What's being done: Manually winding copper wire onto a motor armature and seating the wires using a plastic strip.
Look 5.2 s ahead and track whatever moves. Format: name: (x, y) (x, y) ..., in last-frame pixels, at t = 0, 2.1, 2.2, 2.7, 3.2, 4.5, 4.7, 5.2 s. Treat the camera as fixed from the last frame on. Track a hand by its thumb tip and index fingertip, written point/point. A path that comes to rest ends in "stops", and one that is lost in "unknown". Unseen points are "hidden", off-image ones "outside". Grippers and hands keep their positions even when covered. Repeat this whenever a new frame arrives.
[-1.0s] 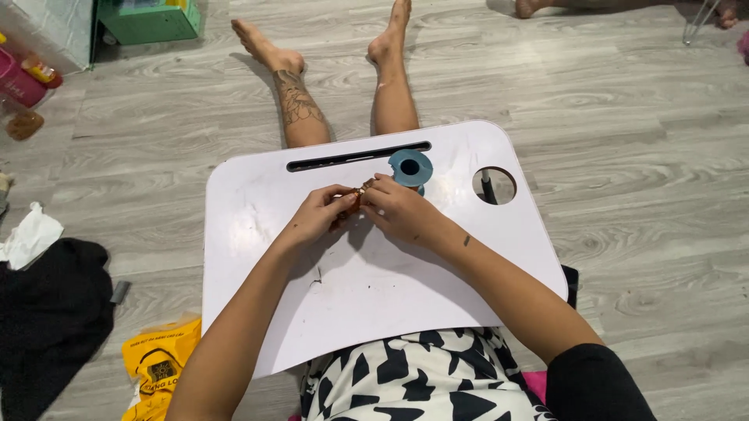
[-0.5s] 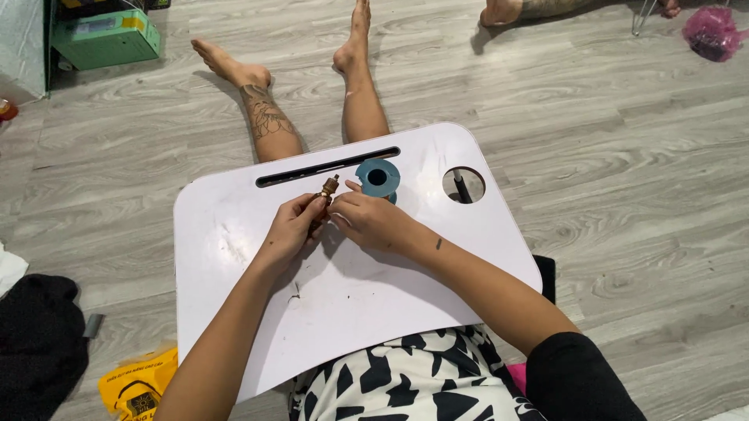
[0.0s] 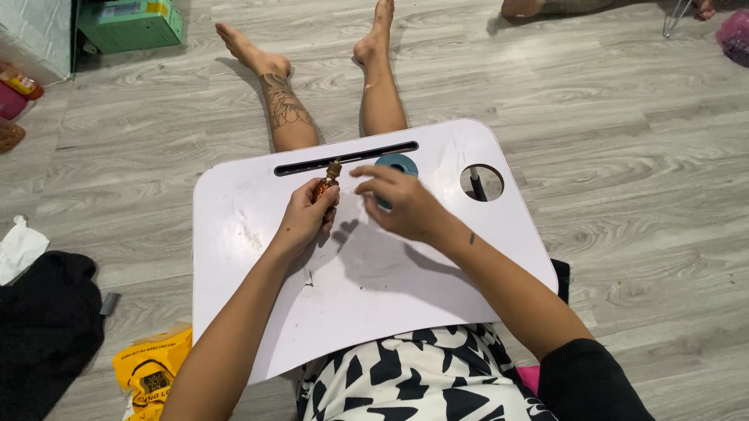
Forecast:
copper-wound motor armature: (326, 191) hidden (58, 184) (330, 187) (331, 198) (343, 193) stops
blue spool of copper wire: (394, 178) (475, 135) stops
right hand: (368, 194)/(360, 188) (470, 108)/(485, 144) (468, 110)/(486, 140) (355, 190)/(351, 174) (363, 190)/(363, 191) (369, 184)/(368, 185) (372, 184)/(370, 183) (376, 181)/(374, 182)

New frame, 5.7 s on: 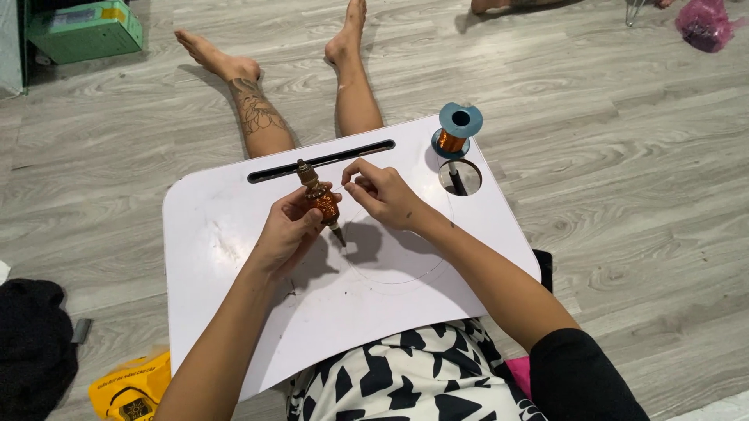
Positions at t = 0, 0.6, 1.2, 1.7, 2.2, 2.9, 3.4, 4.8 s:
copper-wound motor armature: (322, 202) (313, 194) (327, 201) (322, 196) (339, 220) (327, 208) (317, 202) (288, 164)
left hand: (322, 208)/(329, 184) (321, 207)/(310, 177) (337, 221)/(329, 190) (333, 218)/(322, 193) (341, 240)/(340, 207) (327, 224)/(322, 193) (326, 221)/(315, 188) (278, 177)/(276, 163)
right hand: (351, 184)/(347, 184) (332, 215)/(331, 219) (355, 182)/(340, 182) (329, 238)/(325, 239) (354, 180)/(344, 182) (349, 193)/(333, 192) (336, 224)/(337, 223) (344, 203)/(339, 211)

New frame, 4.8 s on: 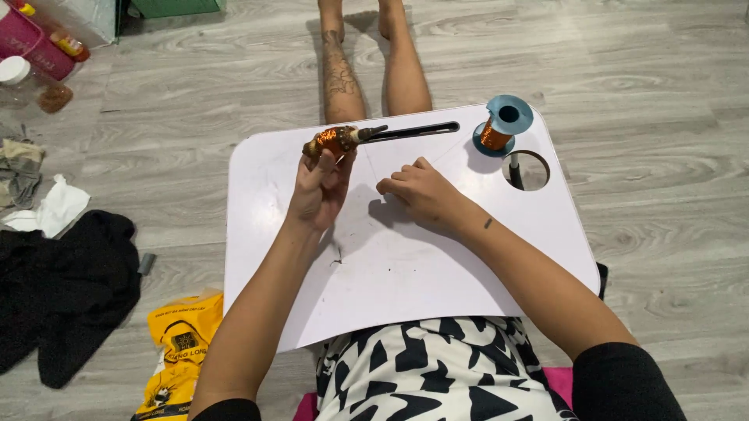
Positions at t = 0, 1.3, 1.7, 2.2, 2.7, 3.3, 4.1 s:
copper-wound motor armature: (337, 140) (336, 152) (335, 153) (332, 151) (352, 175) (358, 182) (366, 195)
left hand: (326, 153)/(326, 138) (338, 159)/(329, 148) (336, 159)/(327, 150) (333, 161)/(326, 146) (355, 187)/(350, 164) (364, 196)/(356, 170) (369, 210)/(368, 185)
right hand: (389, 185)/(383, 192) (403, 144)/(394, 149) (407, 144)/(398, 150) (394, 164)/(392, 163) (420, 139)/(417, 138) (386, 175)/(379, 167) (405, 150)/(402, 151)

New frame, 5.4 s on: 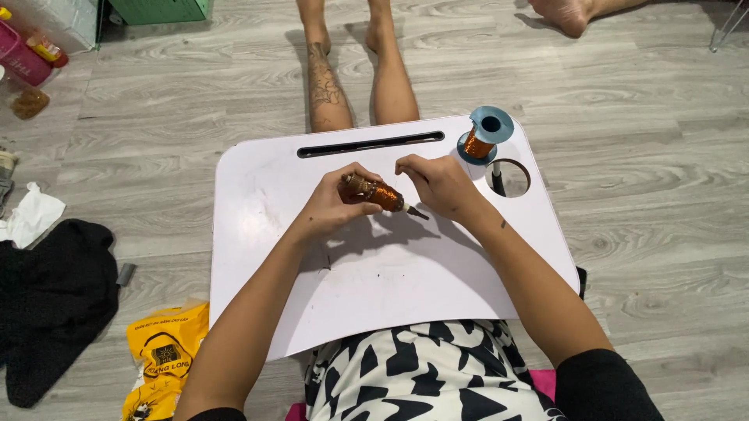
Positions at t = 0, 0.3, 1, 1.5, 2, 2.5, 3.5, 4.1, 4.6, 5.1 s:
copper-wound motor armature: (380, 195) (365, 182) (373, 202) (350, 166) (374, 195) (377, 200) (359, 198) (364, 188) (358, 176) (352, 165)
blue spool of copper wire: (483, 136) (483, 136) (472, 147) (449, 162) (451, 155) stops
left hand: (380, 210)/(377, 180) (369, 197)/(361, 167) (371, 214)/(371, 185) (355, 177)/(343, 153) (376, 208)/(375, 181) (382, 209)/(376, 192) (376, 189)/(353, 198) (366, 177)/(361, 176) (347, 168)/(363, 149) (335, 159)/(354, 148)
right hand: (408, 165)/(400, 167) (389, 194)/(375, 187) (407, 163)/(394, 164) (372, 201)/(364, 199) (398, 166)/(388, 166) (412, 153)/(404, 158) (418, 147)/(411, 154) (425, 142)/(415, 150) (420, 148)/(412, 152) (406, 170)/(390, 167)

